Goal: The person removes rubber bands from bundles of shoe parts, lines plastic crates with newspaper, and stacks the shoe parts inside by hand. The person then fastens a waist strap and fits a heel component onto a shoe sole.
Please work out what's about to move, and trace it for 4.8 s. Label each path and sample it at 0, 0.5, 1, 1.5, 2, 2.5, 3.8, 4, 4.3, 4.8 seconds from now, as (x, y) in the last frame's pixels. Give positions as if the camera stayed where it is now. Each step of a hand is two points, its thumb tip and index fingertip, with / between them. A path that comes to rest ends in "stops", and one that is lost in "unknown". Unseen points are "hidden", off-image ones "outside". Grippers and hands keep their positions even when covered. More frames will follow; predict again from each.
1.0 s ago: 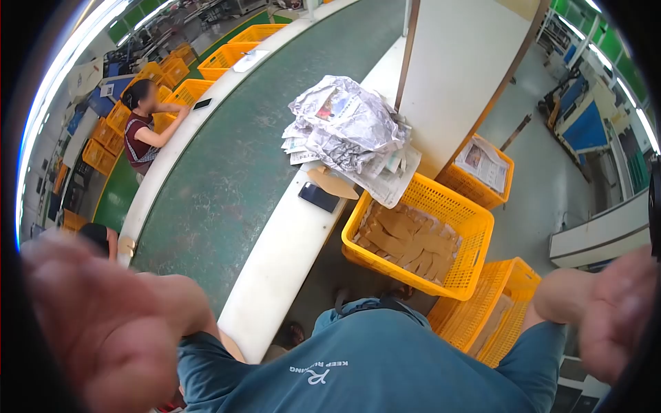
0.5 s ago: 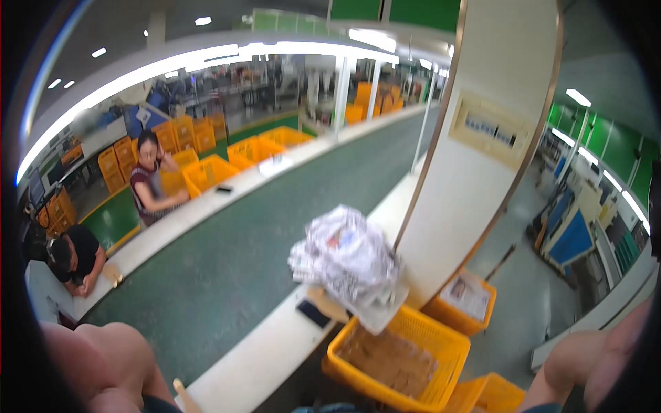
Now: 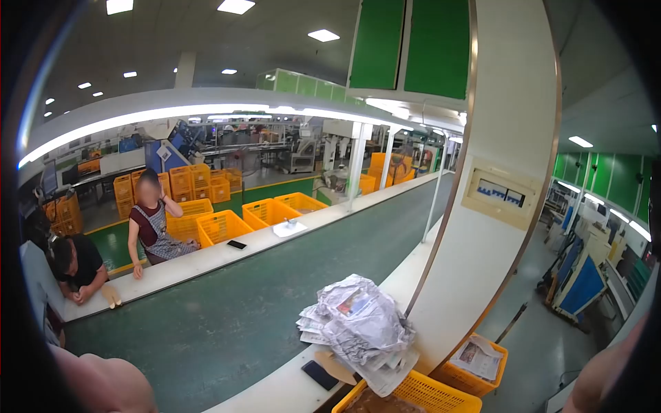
tan pointed shoe sole: (336, 367) (336, 367) (336, 367) (336, 367) (336, 367) (336, 367) (335, 371) (340, 370) (326, 372) (291, 374)
left hand: outside/(275, 404) outside outside outside outside (332, 411)/(314, 393) outside outside outside outside
right hand: (419, 383)/(411, 367) outside/(408, 412) outside outside outside outside (317, 359)/(325, 349) (319, 358)/(323, 349) (327, 350)/(329, 347) (268, 360)/(269, 355)

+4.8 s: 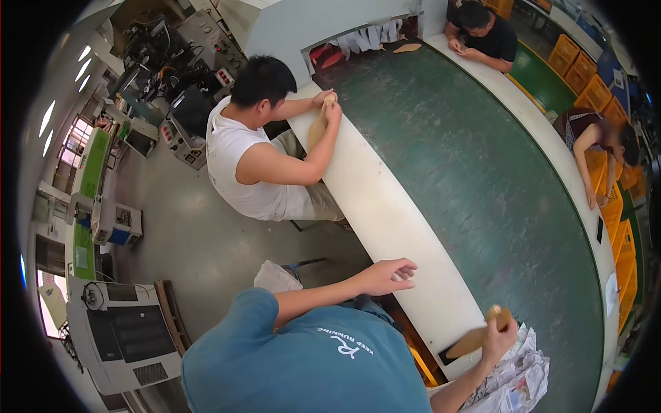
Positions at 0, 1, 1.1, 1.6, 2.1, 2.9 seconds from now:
tan pointed shoe sole: (470, 342) (202, 220) (195, 220) (176, 209) (160, 201) (122, 223)
small tan heel block: (500, 316) (183, 199) (176, 203) (151, 213) (143, 213) (112, 233)
left hand: (409, 285)/(413, 267) (182, 204)/(184, 198) (175, 208)/(177, 202) (151, 218)/(152, 215) (142, 215)/(142, 215) (111, 234)/(113, 235)
right hand: (492, 315)/(498, 317) (192, 195)/(193, 194) (186, 197)/(186, 197) (160, 196)/(162, 202) (154, 210)/(143, 193) (119, 233)/(116, 224)

